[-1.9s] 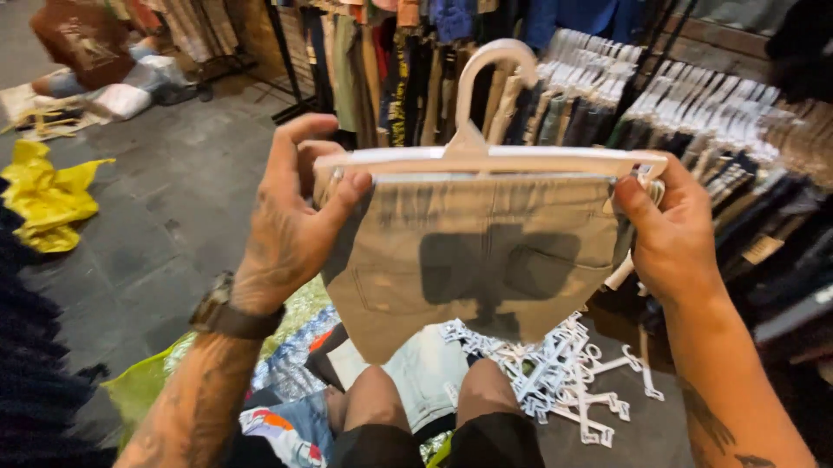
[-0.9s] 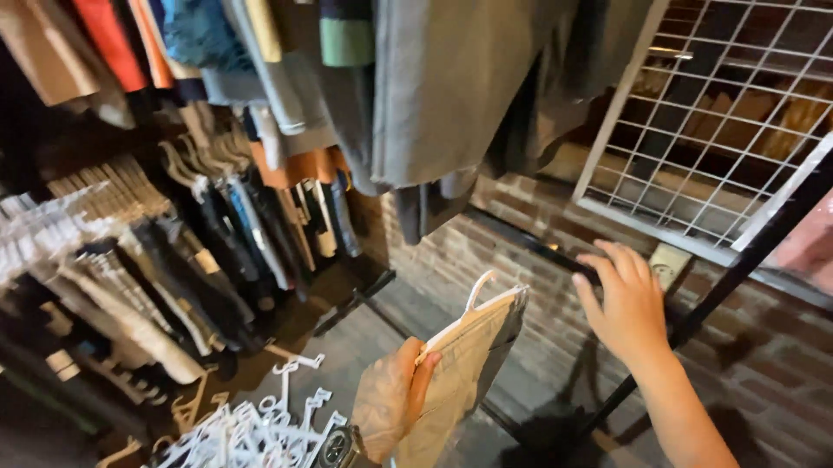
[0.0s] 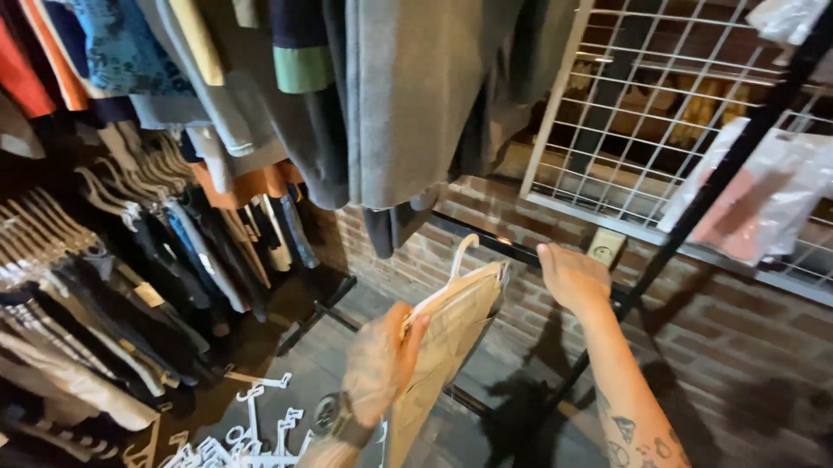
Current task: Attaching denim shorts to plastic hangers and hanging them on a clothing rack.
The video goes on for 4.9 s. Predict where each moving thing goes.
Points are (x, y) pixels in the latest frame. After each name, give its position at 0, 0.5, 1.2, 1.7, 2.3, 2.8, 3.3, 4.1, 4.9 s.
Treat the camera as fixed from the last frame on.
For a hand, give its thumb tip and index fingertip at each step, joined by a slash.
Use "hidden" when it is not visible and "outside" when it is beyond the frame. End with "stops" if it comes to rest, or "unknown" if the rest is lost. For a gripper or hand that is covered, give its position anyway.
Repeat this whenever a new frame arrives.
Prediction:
beige denim shorts: (442, 344) (477, 316) (467, 298) hidden hidden hidden hidden hidden hidden
white plastic clip hanger: (452, 286) (476, 256) (452, 278) hidden hidden hidden hidden hidden hidden
left hand: (425, 318)/(411, 328) (456, 280)/(449, 287) outside outside outside outside outside outside outside
right hand: (542, 245)/(549, 270) (543, 246)/(548, 268) (348, 384)/(343, 363) outside outside outside outside outside outside

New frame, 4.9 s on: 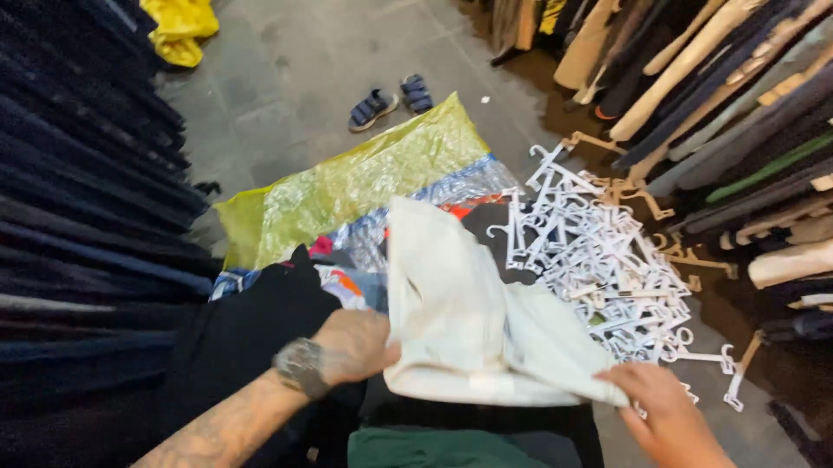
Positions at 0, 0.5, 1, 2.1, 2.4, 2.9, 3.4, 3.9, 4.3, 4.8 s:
off-white denim shorts: (475, 319) (496, 368) (492, 367) (492, 367) (492, 367) (501, 354) (500, 348) (549, 301) (498, 373) (515, 362)
left hand: (401, 345)/(378, 337) (514, 358)/(508, 361) (534, 352)/(522, 363) (515, 345)/(497, 364) (524, 350)/(506, 367) (519, 409)/(509, 386) (433, 384)/(430, 374) (416, 244)/(408, 247) (369, 404)/(383, 388) (465, 423)/(461, 424)
right hand: (620, 401)/(597, 380) (578, 447)/(576, 404) (592, 377)/(617, 385) (596, 381)/(628, 369) (560, 393)/(560, 371) (567, 451)/(569, 415) (601, 448)/(575, 421) (698, 342)/(674, 309) outside/(587, 443) (515, 434)/(528, 429)

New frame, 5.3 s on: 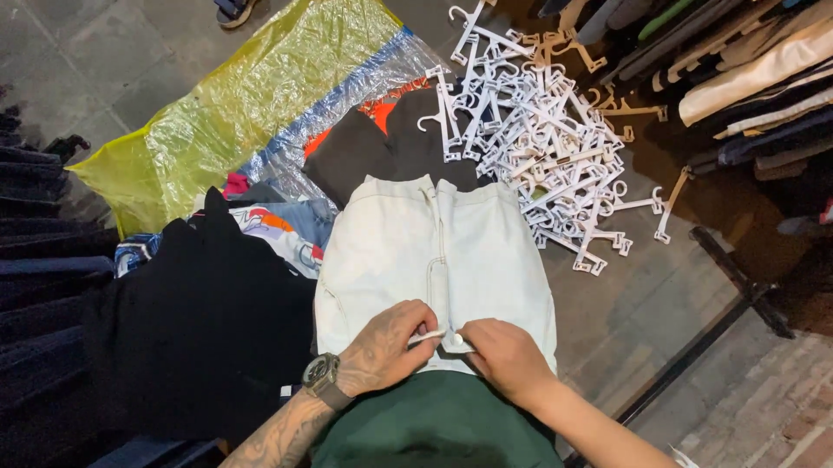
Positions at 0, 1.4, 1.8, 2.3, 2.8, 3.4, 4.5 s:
off-white denim shorts: (436, 270) (435, 274) (435, 283) (437, 284) (437, 284) (439, 283) (436, 293)
left hand: (436, 339)/(429, 336) (392, 344)/(402, 337) (374, 397)/(351, 366) (434, 281)/(423, 278) (447, 234)/(436, 222) (451, 254)/(443, 237) (391, 187)/(380, 179)
right hand: (469, 348)/(462, 338) (522, 358)/(488, 316) (518, 401)/(517, 349) (449, 280)/(442, 280) (440, 272)/(442, 275) (451, 342)/(455, 353) (502, 179)/(505, 176)

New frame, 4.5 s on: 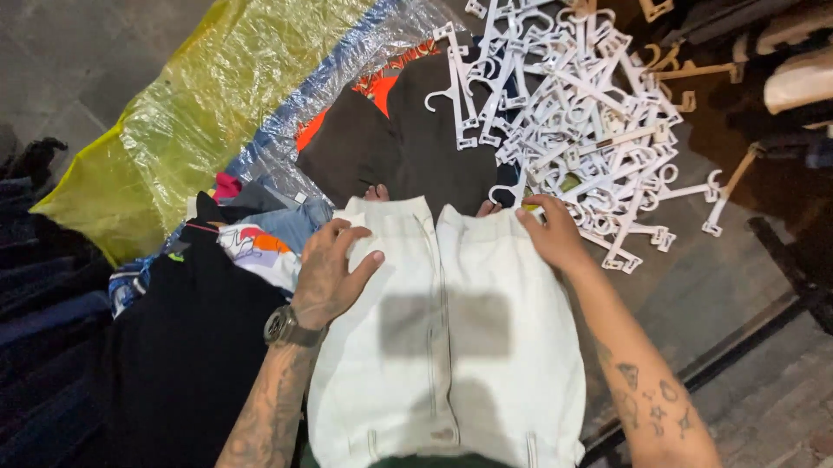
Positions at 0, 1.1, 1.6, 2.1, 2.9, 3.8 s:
white plastic clip hanger: hidden (577, 157) (642, 296) outside (691, 451) (498, 366)
left hand: (381, 254)/(368, 235) (376, 234)/(367, 207) (379, 406)/(384, 372) (338, 467)/(354, 444) (347, 408)/(331, 376) (349, 390)/(355, 375)
right hand: (520, 211)/(525, 202) (590, 186)/(597, 174) (662, 323)/(680, 313) outside/(557, 443) (589, 382)/(615, 356) (384, 364)/(393, 353)

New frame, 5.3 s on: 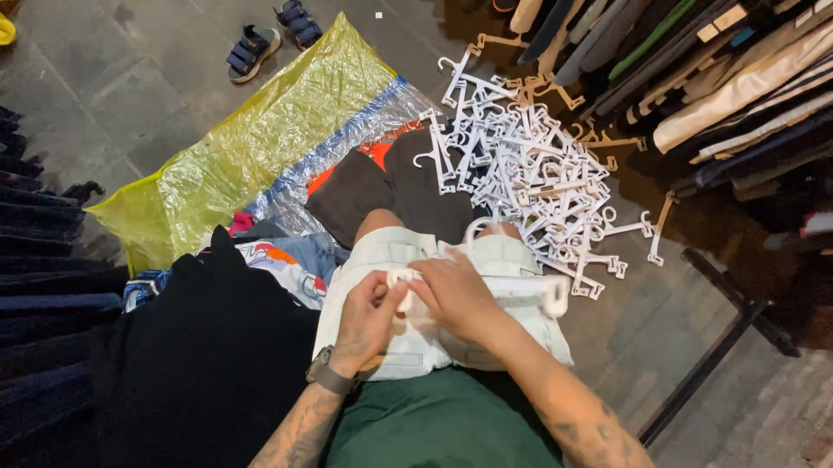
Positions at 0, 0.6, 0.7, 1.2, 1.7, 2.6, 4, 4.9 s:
white plastic clip hanger: (482, 285) (468, 287) (468, 281) (475, 291) (456, 285) (439, 273) (453, 261) (445, 275)
left hand: (402, 286)/(401, 291) (372, 290)/(359, 307) (366, 294)/(365, 307) (376, 325)/(368, 309) (366, 306)/(363, 309) (522, 265)/(504, 256) (544, 252)/(537, 256) (539, 270)/(534, 262)
right hand: (411, 281)/(410, 267) (389, 278)/(393, 285) (388, 281)/(394, 279) (397, 296)/(411, 300) (368, 296)/(376, 287) (541, 281)/(547, 264) (539, 312)/(545, 299) (545, 285)/(529, 287)

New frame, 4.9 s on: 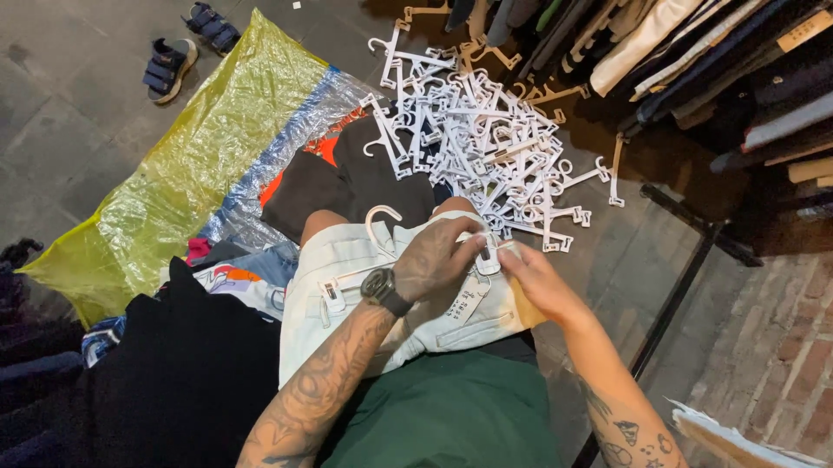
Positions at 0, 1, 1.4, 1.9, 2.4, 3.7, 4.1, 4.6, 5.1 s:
off-white denim shorts: (410, 306) (355, 68) (426, 119) (240, 203) outside outside outside hidden (629, 185)
white plastic clip hanger: (397, 264) outside outside outside hidden hidden hidden hidden outside
left hand: (486, 240)/(482, 233) outside unknown
right hand: (498, 253)/(485, 258) outside outside unknown

